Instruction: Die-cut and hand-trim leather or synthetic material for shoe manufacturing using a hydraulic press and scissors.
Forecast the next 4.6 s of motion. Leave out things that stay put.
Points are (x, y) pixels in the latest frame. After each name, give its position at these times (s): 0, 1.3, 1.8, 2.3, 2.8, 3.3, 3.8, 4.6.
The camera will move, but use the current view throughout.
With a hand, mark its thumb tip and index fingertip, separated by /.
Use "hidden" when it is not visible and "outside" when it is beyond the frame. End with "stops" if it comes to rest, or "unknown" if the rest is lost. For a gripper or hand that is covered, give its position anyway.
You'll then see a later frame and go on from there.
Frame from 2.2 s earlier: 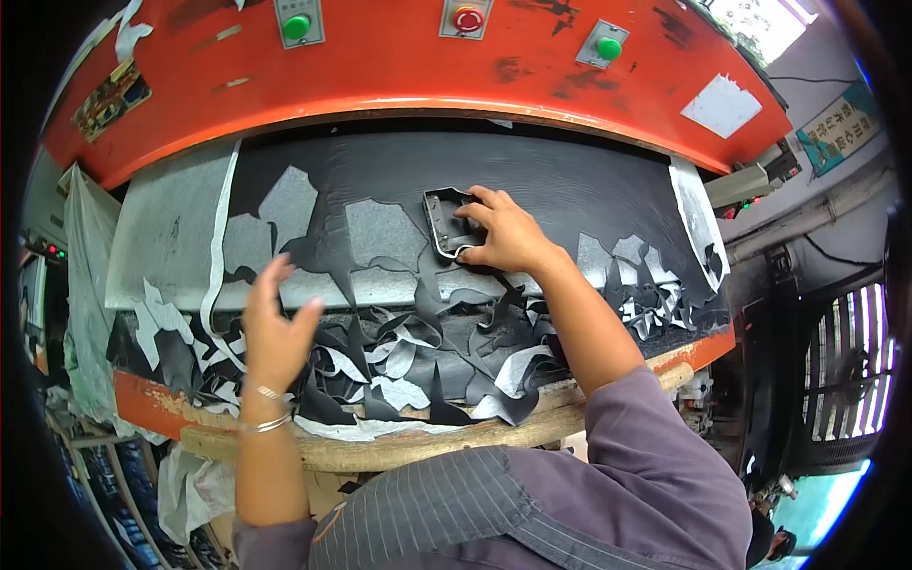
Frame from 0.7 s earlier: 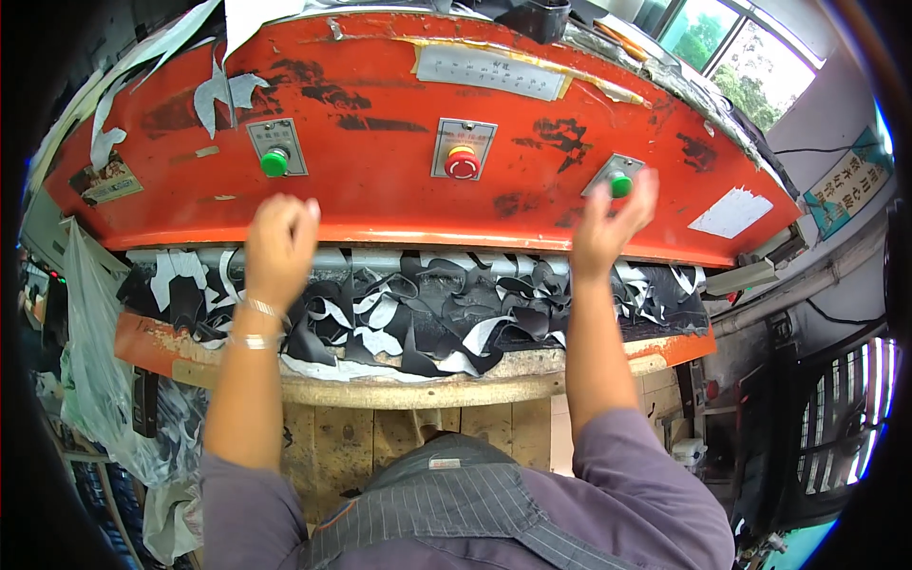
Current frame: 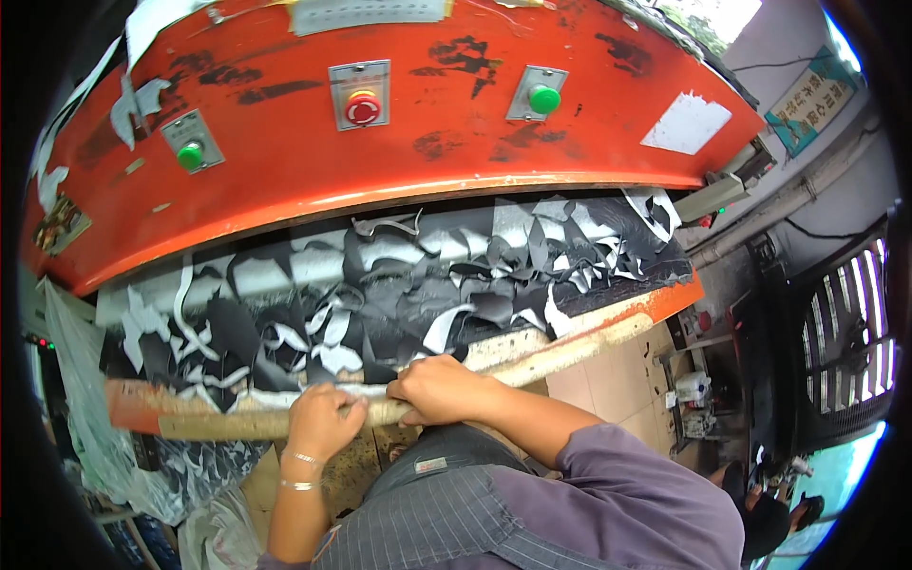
metal cutting die: (388, 224) (346, 188) (315, 182) (316, 180) (315, 185) (314, 191) (313, 196) (320, 179)
left hand: (359, 403)/(348, 406) (248, 333)/(219, 304) (297, 229)/(277, 197) (304, 232)/(286, 198) (217, 120)/(219, 130) (348, 427)/(346, 425) (333, 423)/(332, 423) (312, 219)/(296, 193)
right hand: (417, 426)/(402, 397) (353, 223)/(360, 200) (339, 213)/(353, 170) (343, 216)/(357, 175) (537, 29)/(586, 31) (387, 452)/(371, 415) (364, 393)/(367, 371) (318, 209)/(324, 172)

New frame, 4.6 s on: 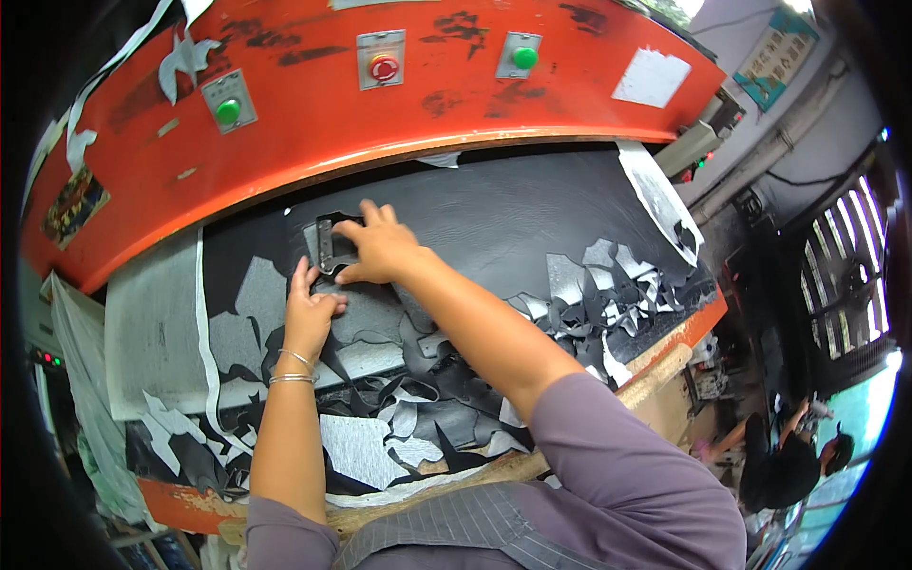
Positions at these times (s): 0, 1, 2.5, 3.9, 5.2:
metal cutting die: (339, 244) (411, 234) hidden (405, 272) (429, 472)
black cut leather piece: (339, 249) (424, 394) (386, 490) (372, 435) hidden
left hand: (339, 296)/(307, 258) (410, 409)/(399, 403) (387, 487)/(363, 465) (359, 431)/(347, 424) (205, 414)/(195, 402)
right hand: (344, 282)/(340, 230) (435, 271)/(432, 220) (471, 531)/(458, 510) (396, 309)/(417, 273) (454, 425)/(455, 386)

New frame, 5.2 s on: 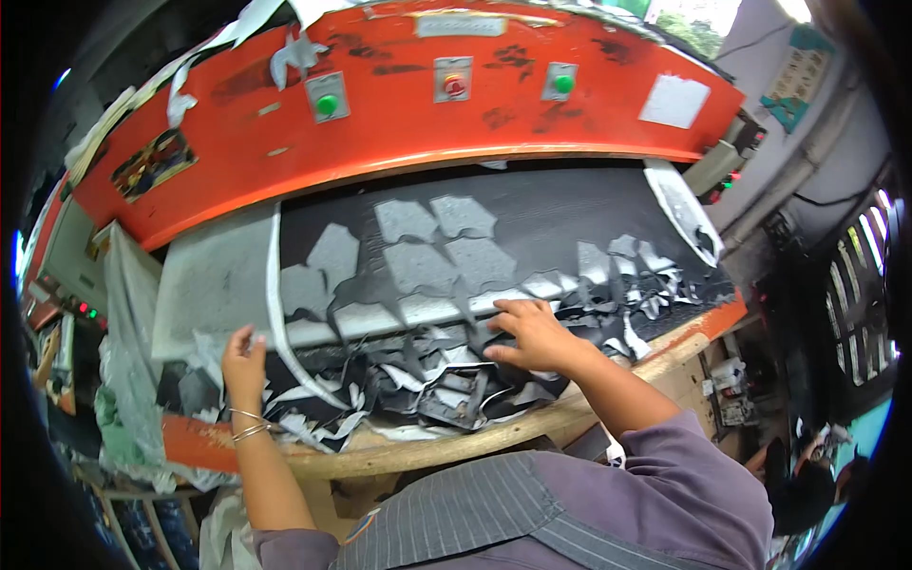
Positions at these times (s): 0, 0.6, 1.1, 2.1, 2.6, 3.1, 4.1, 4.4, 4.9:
large black leather sheet: (520, 221) (520, 221) (520, 221) (520, 221) (516, 229) (518, 225) (462, 192) (499, 215) (503, 234)
orange-handled scissors: hidden outside outside (639, 153) (587, 284) (577, 285) (417, 230) (404, 233) (396, 239)
tangled bunch of leather scraps: (442, 363) (442, 363) (442, 363) (442, 363) (550, 356) (540, 352) (417, 374) stops
jagged black leather offcut: (363, 289) (363, 289) (363, 289) (363, 289) (363, 289) (363, 289) (376, 273) (371, 280) (366, 299)
left hand: (260, 340)/(250, 332) (369, 298)/(345, 273) (397, 335)/(370, 309) (412, 358)/(392, 337) (495, 322)/(483, 328) (500, 313)/(489, 311) (369, 265)/(359, 279) (368, 267)/(358, 281) (360, 276)/(349, 286)
right hand: (490, 356)/(493, 326) (627, 224)/(633, 214) outside (644, 157)/(652, 148) (597, 285)/(609, 298) (581, 285)/(607, 304) (391, 249)/(431, 231) (384, 260)/(425, 235) (373, 262)/(419, 242)

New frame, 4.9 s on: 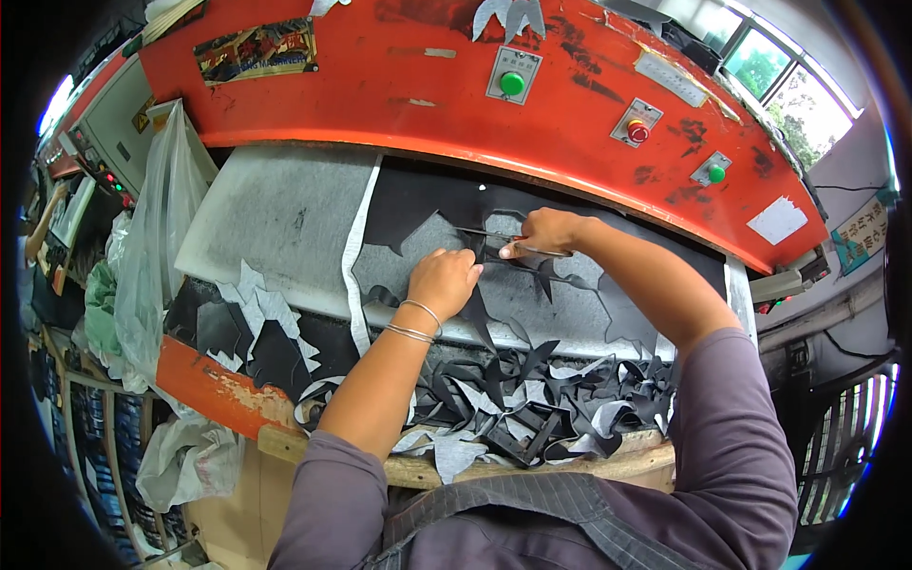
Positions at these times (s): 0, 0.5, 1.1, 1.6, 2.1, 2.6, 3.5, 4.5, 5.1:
large black leather sheet: (591, 271) (605, 251) (605, 251) (605, 251) (605, 251) (605, 251) (611, 249) (608, 274) (590, 267)
orange-handled scissors: (513, 239) (485, 247) (599, 307) (505, 308) (363, 301) (630, 327) (749, 355) (740, 414) (738, 393)
tangled bunch of leather scraps: (534, 392) (534, 392) (534, 392) (534, 392) (534, 392) (534, 392) (534, 392) (657, 398) (692, 411)
jagged black leather offcut: (476, 292) (473, 306) (478, 311) (383, 340) (310, 348) hidden hidden hidden hidden
left hand: (482, 268)/(464, 271) (466, 325)/(439, 327) (468, 343)/(444, 347) (381, 371)/(346, 386) (308, 382)/(298, 391) (474, 296)/(463, 267) (729, 361)/(723, 362) (724, 416)/(711, 428) (737, 440)/(727, 447)
right hand: (501, 259)/(543, 255) (475, 263)/(522, 263) (602, 308)/(615, 345) (496, 318)/(529, 337) (333, 315)/(361, 325) (622, 357)/(631, 334) (742, 376)/(752, 352) (750, 426)/(731, 416) (749, 394)/(735, 409)

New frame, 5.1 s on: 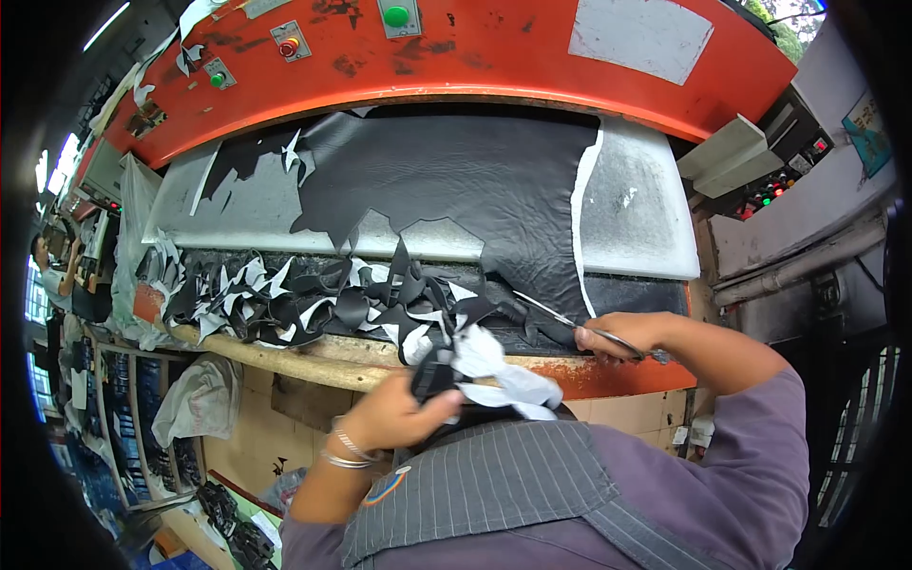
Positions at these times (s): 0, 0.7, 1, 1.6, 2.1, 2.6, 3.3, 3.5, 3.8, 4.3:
large black leather sheet: (428, 178) (428, 178) (428, 178) (428, 178) (439, 183) (440, 208) (464, 268) (459, 259) stops
orange-handled scissors: (573, 325) (444, 261) (400, 266) (357, 286) (564, 267) (654, 294) (667, 421) (657, 405) (688, 371) (677, 344)
tangled bunch of leather scraps: (356, 316) (261, 309) (260, 288) stops
left hand: (456, 399)/(450, 406) (185, 287)/(164, 282) (324, 272)/(316, 255) (304, 318)/(312, 314) (318, 165)/(319, 180) (339, 224)/(328, 238) (375, 340)/(341, 346) (355, 347)/(332, 347) (336, 327)/(337, 323) (480, 196)/(481, 160)
right hand: (574, 329)/(594, 357) (423, 294)/(482, 270) (364, 285)/(427, 278) (329, 304)/(380, 288) (538, 271)/(580, 274) (635, 326)/(655, 321) (645, 434)/(660, 433) (639, 417)/(651, 415) (672, 381)/(682, 384) (673, 367)/(681, 364)

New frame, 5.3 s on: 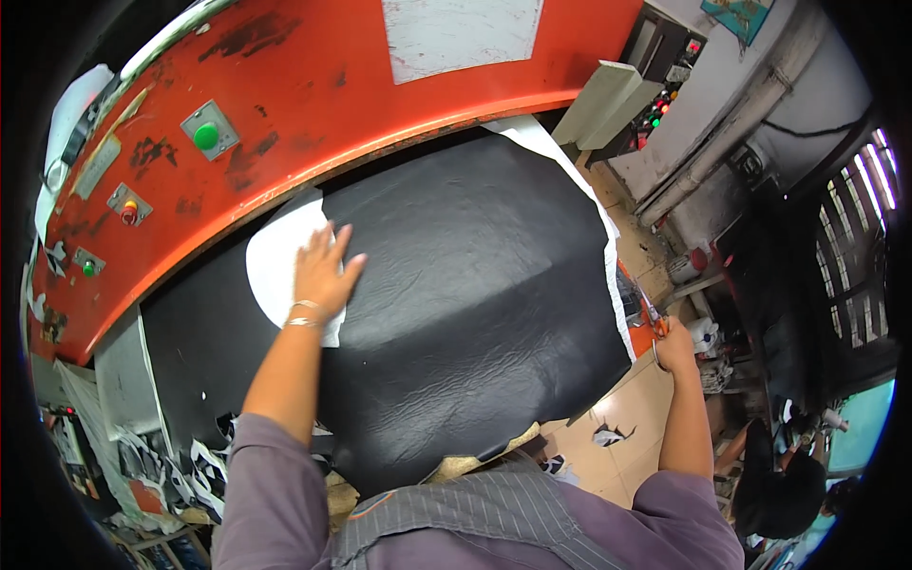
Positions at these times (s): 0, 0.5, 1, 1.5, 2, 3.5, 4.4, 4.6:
large black leather sheet: (413, 313) (413, 313) (413, 313) (413, 313) (219, 382) (259, 433) (273, 423) (270, 430)
orange-handled scissors: (654, 318) (617, 52) outside hidden hidden hidden hidden hidden
tangled bunch of leather scraps: (207, 470) (207, 470) (214, 517) (177, 488) (177, 488) hidden hidden hidden
left hand: (361, 261)/(345, 228) (271, 435)/(235, 402) (302, 508)/(290, 485) (163, 447)/(166, 440) (128, 413)/(134, 401) (153, 527)/(152, 509) (170, 451)/(175, 451) (172, 446)/(174, 444)
right hand: (661, 337)/(666, 331) (642, 105)/(623, 75) outside (215, 290)/(202, 271) (333, 464)/(350, 412) outside/(410, 555) (494, 349)/(536, 327) (534, 337)/(572, 332)

